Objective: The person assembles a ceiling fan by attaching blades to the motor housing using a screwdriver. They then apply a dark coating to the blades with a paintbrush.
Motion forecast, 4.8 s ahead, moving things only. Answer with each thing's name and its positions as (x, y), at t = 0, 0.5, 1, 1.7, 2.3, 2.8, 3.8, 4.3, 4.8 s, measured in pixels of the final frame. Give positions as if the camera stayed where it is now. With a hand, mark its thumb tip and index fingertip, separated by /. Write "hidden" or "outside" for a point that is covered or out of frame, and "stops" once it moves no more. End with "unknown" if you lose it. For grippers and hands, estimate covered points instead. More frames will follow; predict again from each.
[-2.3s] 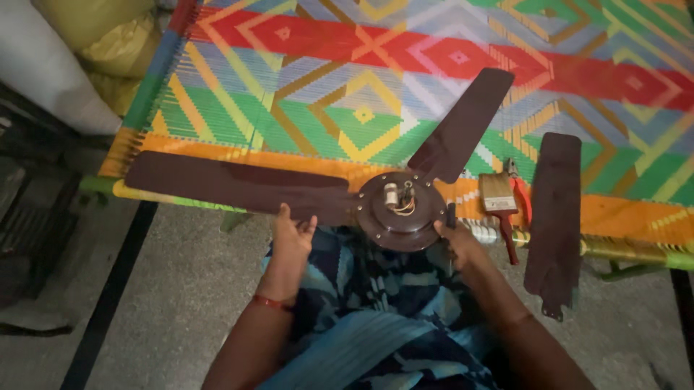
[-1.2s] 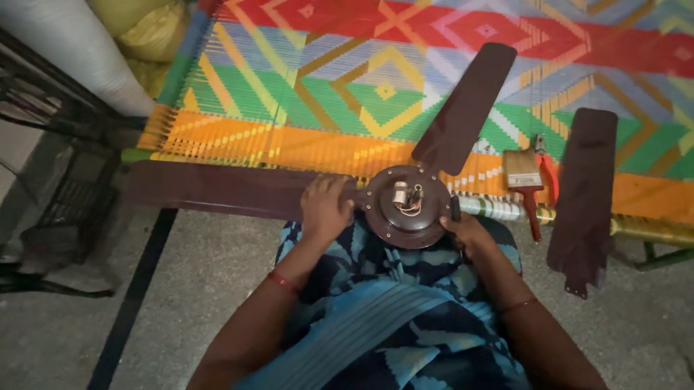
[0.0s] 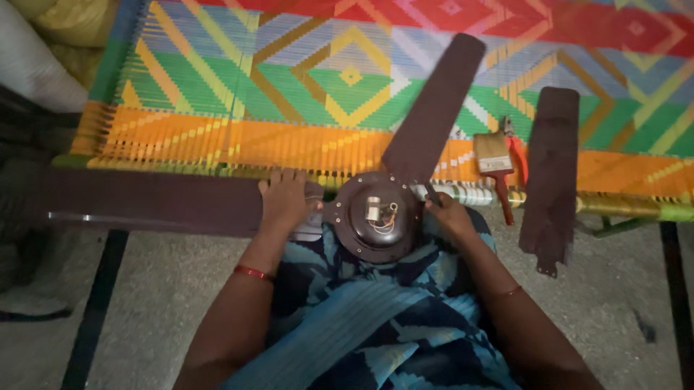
brown ceiling fan motor with two blades: (377, 216) (378, 216) (385, 208) (382, 203) (382, 195) (378, 195) (369, 202) stops
black-handled screwdriver: (435, 199) (418, 193) (435, 190) (443, 200) (444, 195) (459, 181) (356, 188) (348, 189) (342, 190)
left hand: (320, 205)/(305, 173) (320, 200)/(305, 175) (323, 199)/(305, 176) (314, 196)/(297, 181) (314, 186)/(308, 179) (322, 191)/(324, 179) (325, 199)/(327, 191) stops
right hand: (428, 203)/(430, 198) (416, 194)/(413, 188) (427, 179)/(419, 178) (435, 197)/(428, 196) (437, 191)/(429, 188) (455, 185)/(455, 165) (349, 184)/(349, 171) (344, 184)/(344, 167) (345, 193)/(343, 183)

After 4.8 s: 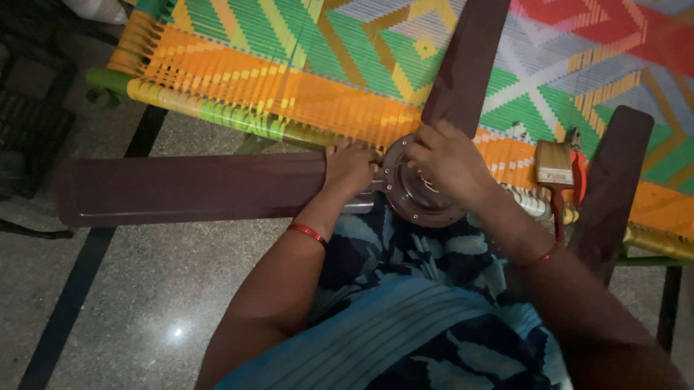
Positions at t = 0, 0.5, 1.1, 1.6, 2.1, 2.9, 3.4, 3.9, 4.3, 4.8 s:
black-handled screwdriver: (412, 163) hidden hidden hidden hidden (417, 179) (409, 179) (406, 178) (431, 165) (461, 151)
left hand: (376, 168)/(378, 161) (379, 172)/(376, 160) (382, 172)/(380, 159) (381, 172)/(379, 157) (385, 186)/(382, 162) (382, 185)/(378, 158) (384, 185)/(379, 159) (386, 177)/(382, 157) (385, 184)/(385, 154) (387, 178)/(386, 151)
right hand: (414, 166)/(415, 155) (413, 172)/(404, 158) (404, 165)/(398, 165) (400, 174)/(398, 163) (416, 167)/(421, 166) (422, 195)/(414, 174) (420, 197)/(408, 177) (419, 194)/(406, 173) (407, 192)/(404, 172) (425, 180)/(428, 172)

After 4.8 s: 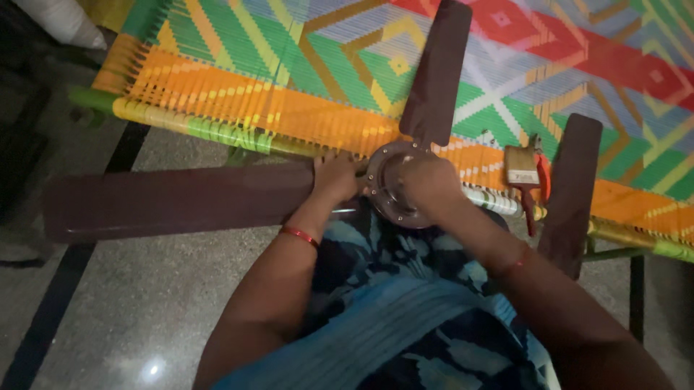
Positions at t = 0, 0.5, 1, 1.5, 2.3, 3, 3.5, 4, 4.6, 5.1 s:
black-handled screwdriver: (438, 159) (464, 146) (445, 139) (438, 134) (450, 137) (459, 140) (457, 139) (452, 136) (458, 136) (459, 135)
left hand: (371, 188)/(369, 163) (373, 196)/(370, 158) (375, 201)/(370, 155) (375, 201)/(370, 155) (374, 197)/(370, 156) (381, 210)/(377, 157) stops
right hand: (407, 188)/(409, 181) (480, 155)/(465, 144) (456, 145)/(446, 139) (446, 139)/(440, 138) (432, 127)/(436, 129) (463, 146)/(459, 139) (471, 141)/(455, 140) (467, 137)/(453, 137) stops

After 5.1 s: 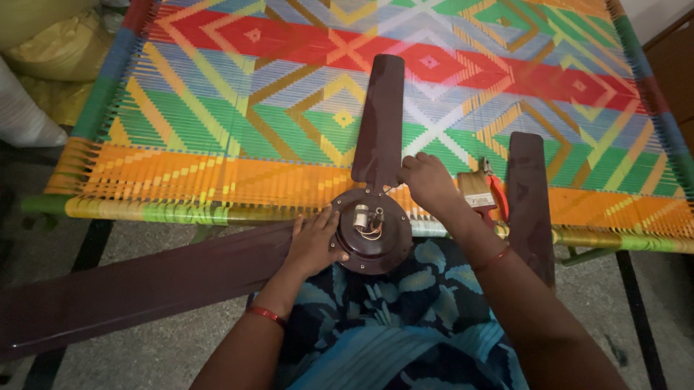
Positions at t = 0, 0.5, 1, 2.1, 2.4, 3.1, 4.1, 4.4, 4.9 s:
right hand: (412, 180)/(400, 179) (397, 176)/(391, 169) (403, 171)/(400, 155) (401, 176)/(397, 163) (399, 175)/(395, 164) (403, 179)/(398, 169) (395, 180)/(389, 169) (392, 173)/(394, 171) (391, 177)/(391, 176)

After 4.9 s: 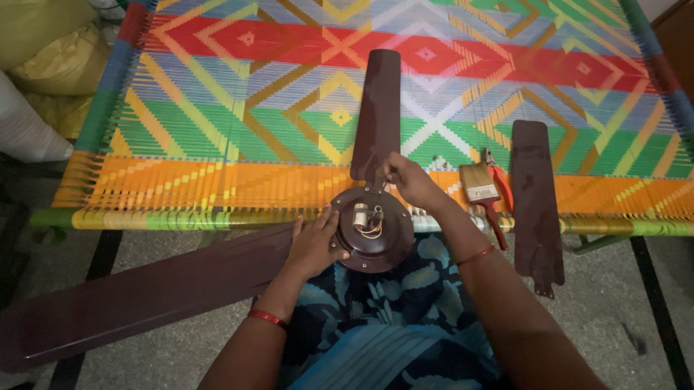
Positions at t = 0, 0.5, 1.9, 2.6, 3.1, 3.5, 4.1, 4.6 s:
black-handled screwdriver: (390, 177) (395, 180) (398, 172) (391, 173) (393, 176) (436, 191) (432, 200) (423, 199)
right hand: (391, 175)/(391, 174) (393, 175)/(398, 169) (399, 171)/(398, 162) (390, 169)/(389, 161) (398, 175)/(395, 161) (435, 189)/(448, 170) (423, 198)/(434, 180) (430, 201)/(433, 185)

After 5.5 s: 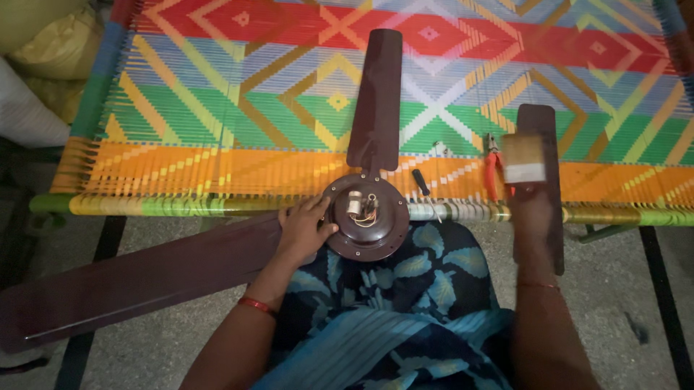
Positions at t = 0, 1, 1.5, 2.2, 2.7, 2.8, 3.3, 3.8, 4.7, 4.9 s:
red-handled paintbrush: (525, 177) (574, 225) (567, 172) (378, 187) (399, 178) (392, 184) (317, 239) (332, 279) (306, 281) (269, 268)
single brown fan blade: (545, 193) (536, 193) (529, 132) (281, 182) (234, 178) (233, 179) (239, 195) stops
left hand: (335, 228)/(327, 197) (329, 213)/(322, 195) (325, 207)/(321, 193) (254, 178)/(260, 163) (213, 177)/(221, 164) (208, 174)/(219, 165) (216, 172)/(219, 168) (212, 173)/(226, 166) stops
right hand: (511, 197)/(523, 198) (553, 218)/(564, 207) (539, 188)/(533, 193) (379, 207)/(382, 201) (412, 200)/(425, 167) (414, 200)/(407, 180) (387, 265)/(375, 228) (356, 268)/(363, 259) (332, 257)/(342, 257) (310, 264)/(313, 241)

